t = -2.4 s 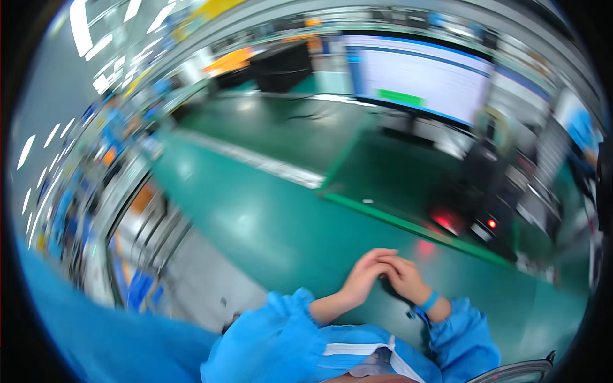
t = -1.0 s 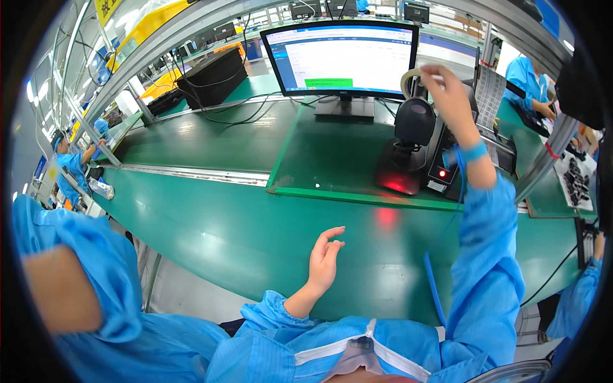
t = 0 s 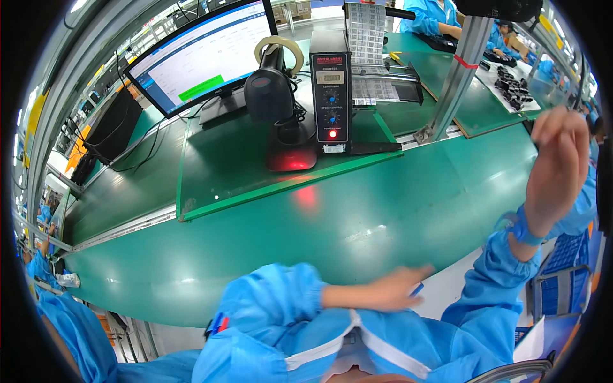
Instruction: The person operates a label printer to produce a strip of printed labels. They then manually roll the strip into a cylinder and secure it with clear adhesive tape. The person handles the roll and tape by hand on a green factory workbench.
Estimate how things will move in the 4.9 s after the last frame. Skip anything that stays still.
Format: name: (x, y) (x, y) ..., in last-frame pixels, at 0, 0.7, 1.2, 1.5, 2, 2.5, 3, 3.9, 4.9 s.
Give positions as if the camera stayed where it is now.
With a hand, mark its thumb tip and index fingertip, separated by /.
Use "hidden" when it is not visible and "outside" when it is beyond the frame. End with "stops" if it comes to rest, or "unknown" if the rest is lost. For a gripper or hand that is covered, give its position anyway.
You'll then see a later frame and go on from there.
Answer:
white strip of printed labels: (369, 53) (369, 53) (369, 53) (369, 53) (369, 53) (364, 47) (371, 38) (372, 34) (373, 92)
left hand: (417, 300)/(429, 265) (341, 191)/(344, 165) (341, 178)/(346, 152) (353, 175)/(356, 142) (377, 142)/(365, 101) (355, 231)/(364, 216) (362, 234)/(371, 225) (356, 226)/(364, 218) (350, 222)/(359, 207)
right hand: (554, 134)/(547, 124) (389, 102)/(377, 107) (389, 103)/(381, 108) (388, 104)/(381, 108) (411, 107)/(408, 116) (361, 8)/(369, 20) outside outside (387, 29)/(392, 4)

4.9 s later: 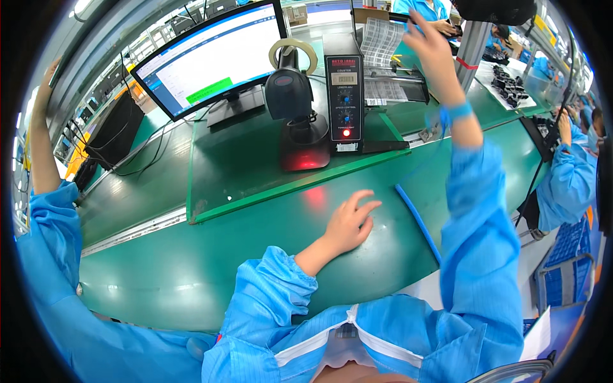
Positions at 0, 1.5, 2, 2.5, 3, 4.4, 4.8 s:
white strip of printed labels: (379, 57) (379, 57) (379, 57) (390, 93) (388, 92) (370, 94) (364, 89)
left hand: (370, 218)/(378, 203) (354, 175)/(358, 153) (355, 174)/(360, 149) (355, 173)/(358, 139) (373, 183)/(384, 160) (367, 187)/(379, 167) (364, 185)/(376, 165)
right hand: (406, 35)/(410, 11) (403, 107)/(398, 116) (401, 105)/(390, 113) (398, 108)/(390, 111) (394, 107)/(389, 107) (386, 104)/(385, 106) (386, 104)/(386, 106)

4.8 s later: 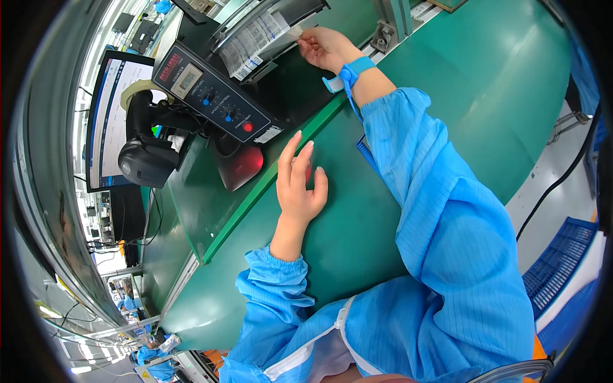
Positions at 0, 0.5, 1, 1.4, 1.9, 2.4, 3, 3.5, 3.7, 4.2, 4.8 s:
white strip of printed labels: (255, 43) (253, 45) (246, 46) (246, 47) (242, 53) (239, 55) (259, 46) (274, 40) (278, 37) (286, 31) (290, 25)
left hand: (314, 168)/(307, 142) (312, 170)/(306, 144) (312, 169)/(306, 146) (312, 169)/(309, 146) (311, 171)/(308, 149) (308, 171)/(307, 150) (315, 174)/(316, 155) (324, 175)/(329, 157) (325, 174)/(331, 156) (330, 175)/(335, 158) (333, 176)/(339, 159)
right hand: (300, 35)/(301, 38) (305, 35)/(301, 36) (303, 42)/(302, 37) (299, 46)/(302, 42) (300, 42)/(301, 43) (301, 40)/(300, 41) (301, 32)/(291, 42) (303, 35)/(301, 44) (307, 33)/(305, 43) (310, 35)/(310, 36) (315, 35)/(310, 35)

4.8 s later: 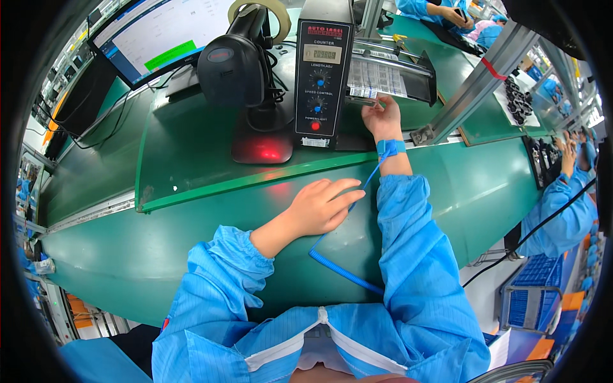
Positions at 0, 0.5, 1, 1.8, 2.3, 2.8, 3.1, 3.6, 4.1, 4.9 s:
white strip of printed labels: (374, 77) (373, 78) (373, 79) (371, 80) (371, 82) (372, 81) (379, 79) (381, 104) (374, 106) (397, 205)
right hand: (377, 96)/(375, 93) (374, 95)/(367, 93) (366, 101)/(360, 103) (352, 103)/(355, 109) (351, 104)/(352, 99) (362, 103)/(361, 96) (391, 105)/(386, 96) (385, 131)/(369, 134) (376, 140)/(360, 144) (403, 288)/(385, 283)

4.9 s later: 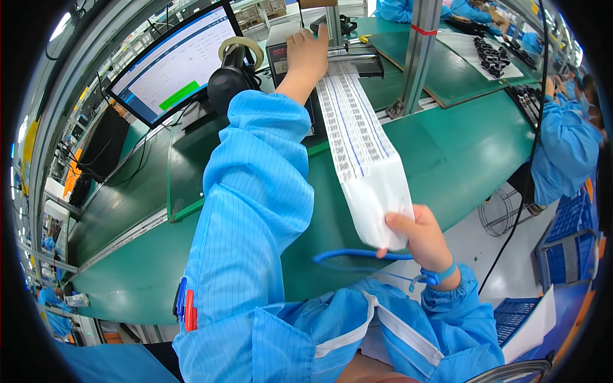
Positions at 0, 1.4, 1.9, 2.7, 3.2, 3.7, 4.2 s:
white strip of printed labels: (360, 148) (167, 273) (198, 264) (197, 263) (192, 264) (197, 263) (196, 261)
left hand: (318, 52)/(322, 26) (137, 282)/(130, 267) (229, 264)/(210, 249) (173, 272)/(157, 268) (162, 277)/(146, 272) (161, 279)/(145, 272) (161, 278)/(153, 272)
right hand: (389, 217)/(375, 219) (227, 272)/(227, 267) (259, 254)/(246, 229) (271, 289)/(240, 268) (260, 269)/(234, 258) (262, 271)/(235, 264) (263, 268)/(238, 264)

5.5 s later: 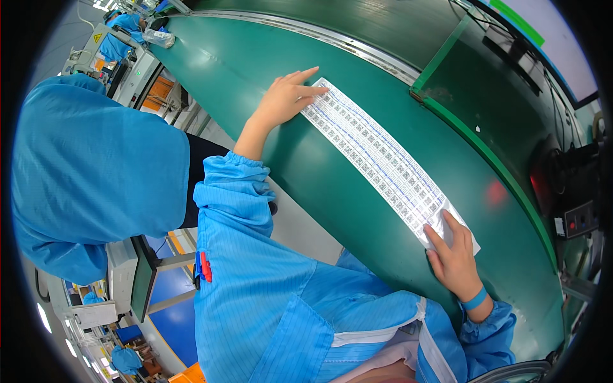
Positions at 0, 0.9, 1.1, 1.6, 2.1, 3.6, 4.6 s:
white strip of printed labels: (390, 161) (381, 166) (381, 168) (381, 169) (381, 172) (370, 155) (372, 151)
left hand: (309, 99)/(325, 90) (323, 103)/(336, 97) (323, 104)/(336, 98) (322, 104)/(336, 97) (318, 104)/(333, 95) stops

